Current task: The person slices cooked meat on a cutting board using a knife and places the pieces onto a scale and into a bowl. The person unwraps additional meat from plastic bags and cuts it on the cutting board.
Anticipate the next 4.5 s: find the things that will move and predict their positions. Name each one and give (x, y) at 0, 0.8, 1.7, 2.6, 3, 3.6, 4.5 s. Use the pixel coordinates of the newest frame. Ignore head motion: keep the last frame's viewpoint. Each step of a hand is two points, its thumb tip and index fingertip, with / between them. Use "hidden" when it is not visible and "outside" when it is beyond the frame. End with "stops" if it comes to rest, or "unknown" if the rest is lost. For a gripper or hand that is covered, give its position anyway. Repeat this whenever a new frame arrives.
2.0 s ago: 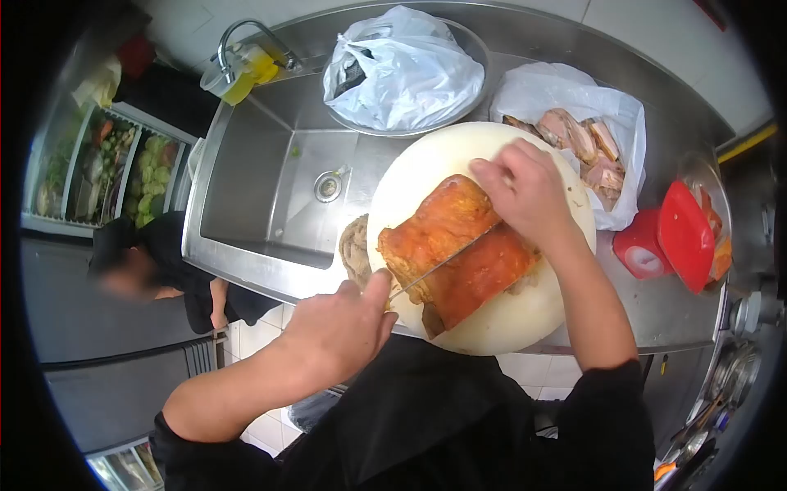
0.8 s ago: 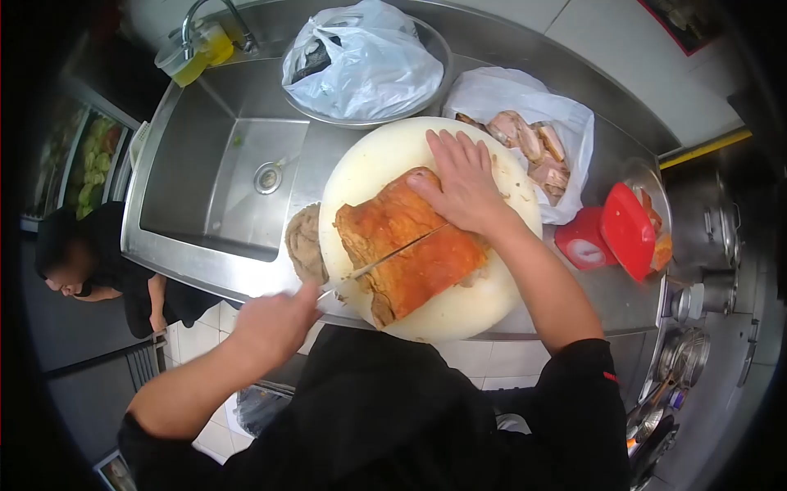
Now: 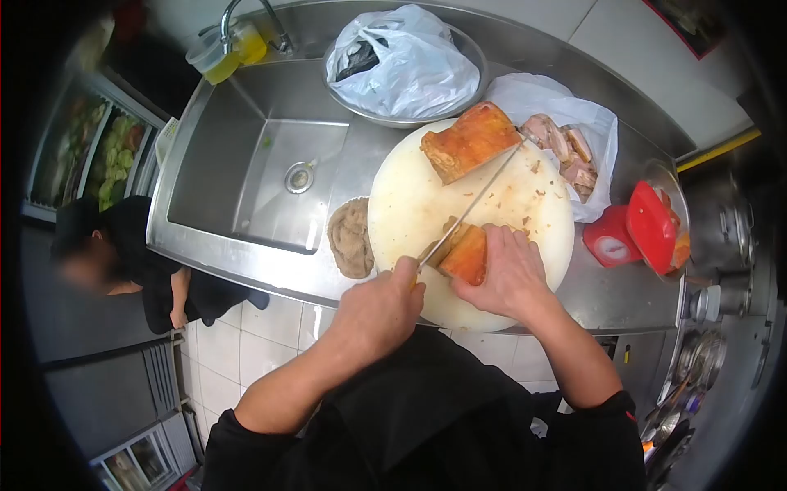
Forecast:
long knife with yellow handle: (453, 228) (458, 245) (420, 283) (315, 234) (361, 219) (428, 259) (387, 250)
thick pork belly piece with orange skin: (473, 255) (468, 256) (466, 257) (487, 272) (481, 287) (492, 244) (510, 214)
left hand: (420, 291)/(405, 276) (411, 315)/(399, 304) (377, 353)/(365, 339) (321, 315)/(304, 311) (360, 298)/(345, 297) (402, 317)/(389, 309) (368, 323)/(360, 315)
right hand: (461, 280)/(489, 235) (459, 277)/(489, 239) (455, 277)/(482, 241) (530, 173)/(541, 156) (473, 307)/(453, 275) (494, 283)/(522, 224) (551, 298)/(548, 289)

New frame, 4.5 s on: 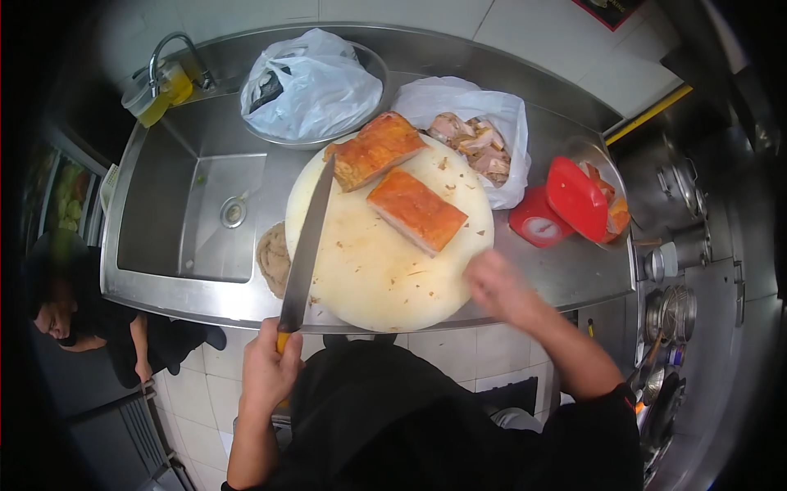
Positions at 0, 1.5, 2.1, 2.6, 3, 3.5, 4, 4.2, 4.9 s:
long knife with yellow handle: (304, 264) (318, 319) (370, 243) (330, 304) (339, 287) (344, 281) (334, 273) (338, 260) (387, 250)
thick pork belly piece with orange skin: (417, 211) (385, 252) (386, 253) (402, 259) (414, 264) (414, 264) (414, 264) (415, 265) (397, 252)
left hand: (297, 335)/(290, 329) (285, 394)/(274, 386) (345, 291)/(342, 284) (304, 346)/(297, 342) (304, 345)/(295, 342) (317, 343)/(304, 343) (306, 336)/(294, 336) (310, 336)/(299, 335) (361, 313)/(349, 311)
right hand: (475, 285)/(469, 277) (380, 259)/(378, 237) (380, 260)/(377, 239) (322, 257)/(323, 242) (436, 164)/(430, 148) (452, 136)/(460, 119) (453, 185)/(461, 153) (443, 299)/(454, 244) (420, 291)/(435, 237)

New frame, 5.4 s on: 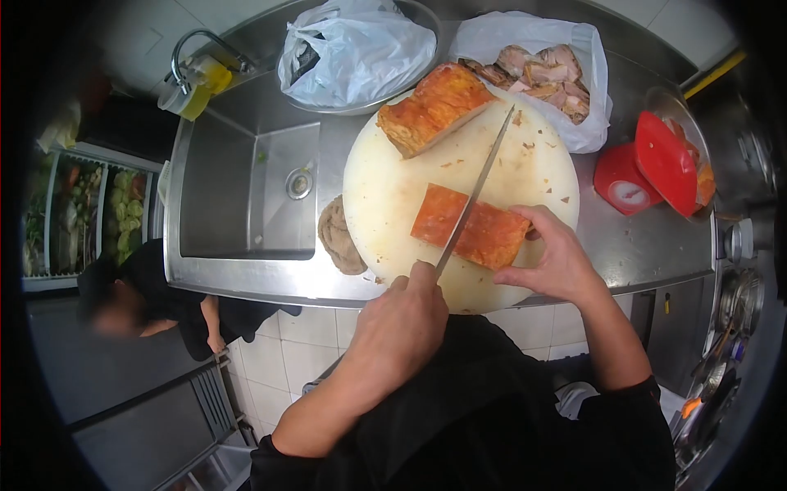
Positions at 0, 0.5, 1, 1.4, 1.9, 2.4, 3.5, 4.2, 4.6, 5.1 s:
long knife with yellow handle: (464, 217) (468, 220) (378, 232) (390, 247) (429, 260) (431, 254) (443, 254) (405, 227) (436, 227) (452, 213)
thick pork belly piece with orange skin: (471, 227) (470, 228) (476, 203) (538, 196) (682, 153) (672, 163) (672, 169) (543, 173) (461, 227) (461, 227)
left hand: (434, 291)/(419, 288) (440, 293)/(426, 290) (370, 309)/(359, 304) (375, 327)/(363, 323) (403, 326)/(389, 324) (412, 319)/(400, 321) (425, 325)/(407, 313) (382, 315)/(368, 308) (412, 292)/(399, 290) (427, 283)/(412, 279)
right hand: (496, 278)/(515, 210) (501, 283)/(517, 204) (473, 216)/(466, 195) (563, 201)/(522, 178) (676, 159)/(697, 149) (670, 185)/(687, 147) (664, 180)/(686, 143) (553, 217)/(577, 154) (500, 272)/(524, 181) (500, 274)/(515, 190)

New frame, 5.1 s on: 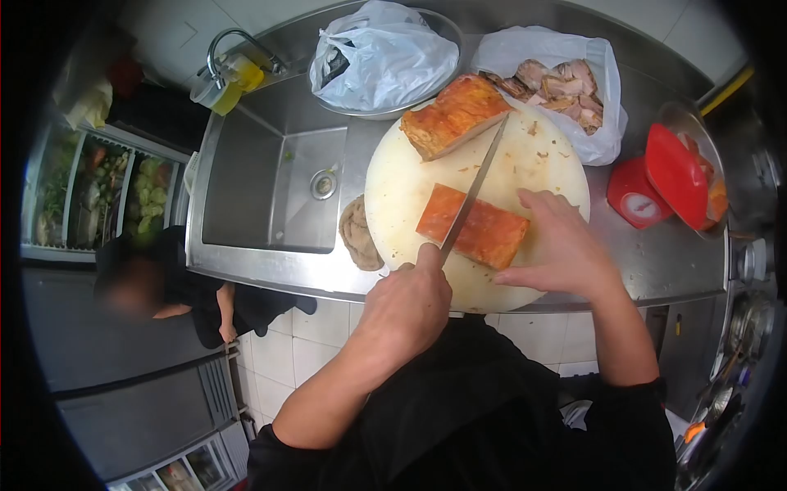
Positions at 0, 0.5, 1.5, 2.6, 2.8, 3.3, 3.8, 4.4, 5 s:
long knife with yellow handle: (464, 211) (419, 289) (421, 268) (438, 281) (452, 261) (453, 272) (453, 253) (440, 269) (474, 209)
thick pork belly piece with orange skin: (473, 227) (461, 241) (501, 221) (482, 253) (485, 249) (484, 250) (487, 250) (543, 283) (710, 190)
left hand: (437, 275)/(423, 271) (381, 374)/(363, 363) (387, 309)/(379, 299) (393, 352)/(381, 338) (407, 334)/(398, 321) (410, 343)/(404, 329) (413, 303)/(410, 294) (395, 314)/(391, 309) (433, 263)/(421, 262)
right hand: (507, 273)/(525, 193) (471, 269)/(487, 227) (507, 209)/(492, 189) (494, 246)/(498, 220) (491, 245)/(498, 218) (490, 248)/(497, 219) (488, 259)/(503, 217) (561, 308)/(561, 233) (710, 178)/(711, 160)

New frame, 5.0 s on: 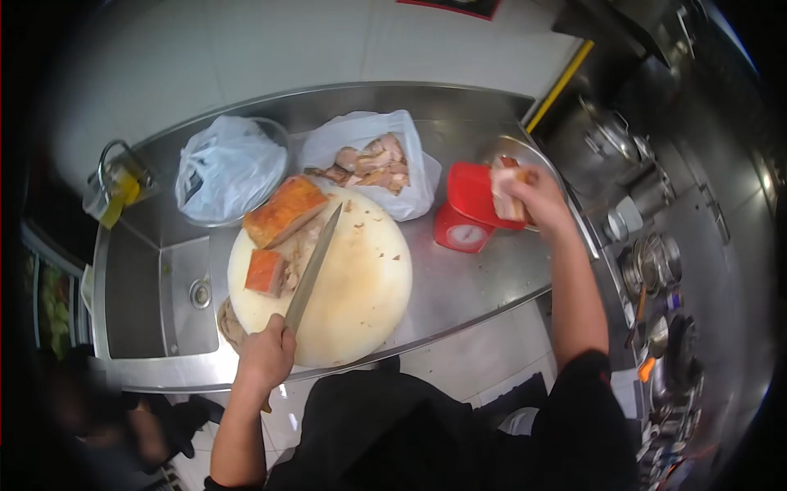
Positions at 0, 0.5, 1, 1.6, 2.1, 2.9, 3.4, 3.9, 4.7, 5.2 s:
long knife with yellow handle: (307, 282) (322, 280) (322, 277) (322, 280) (292, 343) (292, 350) (348, 251) (213, 326) (276, 325) (293, 298)
thick pork belly piece with orange skin: (510, 193) (484, 200) (482, 194) (529, 171) hidden hidden hidden hidden hidden hidden
small square pork belly piece: (266, 273) (266, 273) (266, 273) (266, 273) (266, 273) (266, 273) (266, 273) (266, 276) (317, 281) (315, 297)
left hand: (288, 331)/(280, 333) (312, 324)/(304, 330) (314, 324)/(305, 330) (318, 323)/(307, 321) (293, 395)/(290, 405) (291, 379)/(296, 386) (343, 274)/(341, 288) (232, 374)/(237, 376) (279, 378)/(270, 375) (289, 355)/(282, 350)
right hand: (503, 184)/(511, 168) (476, 202)/(495, 180) (476, 206)/(495, 174) (523, 162)/(538, 141) (387, 283)/(376, 239) (299, 283)/(300, 268) (354, 169)/(364, 157) (257, 295)/(258, 251) (308, 308)/(317, 257) (310, 295)/(306, 279)

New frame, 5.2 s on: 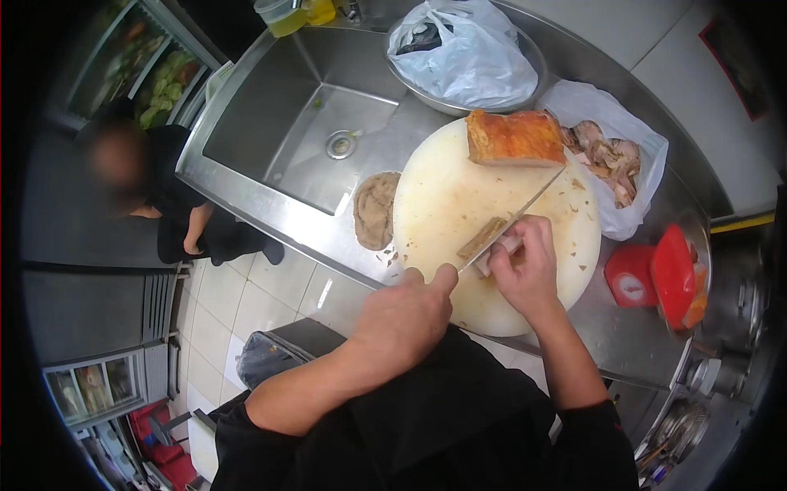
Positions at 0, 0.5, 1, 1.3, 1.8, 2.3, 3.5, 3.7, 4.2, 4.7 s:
long knife with yellow handle: (489, 243) (464, 263) (433, 289) (459, 236) (461, 235) (461, 240) (448, 241) (435, 246) (367, 274) (382, 264)
small square pork belly piece: (497, 249) (498, 249) (494, 248) (497, 249) (489, 235) (488, 238) (489, 244) (500, 249) stops
left hand: (438, 298)/(434, 286) (408, 324)/(403, 309) (381, 348)/(375, 333) (421, 269)/(413, 267) (410, 290)/(406, 276) (397, 294)/(392, 280) (401, 282)/(394, 275) (395, 284)/(386, 273) (352, 315)/(353, 323) (371, 317)/(368, 316)
right hand: (500, 249)/(510, 231) (498, 250)/(509, 232) (498, 251)/(508, 233) (480, 268)/(512, 219) (505, 252)/(527, 220) (493, 235)/(503, 219) (489, 243)/(500, 225) (518, 249)/(525, 236) (474, 227)/(446, 194) (479, 216)/(466, 185)

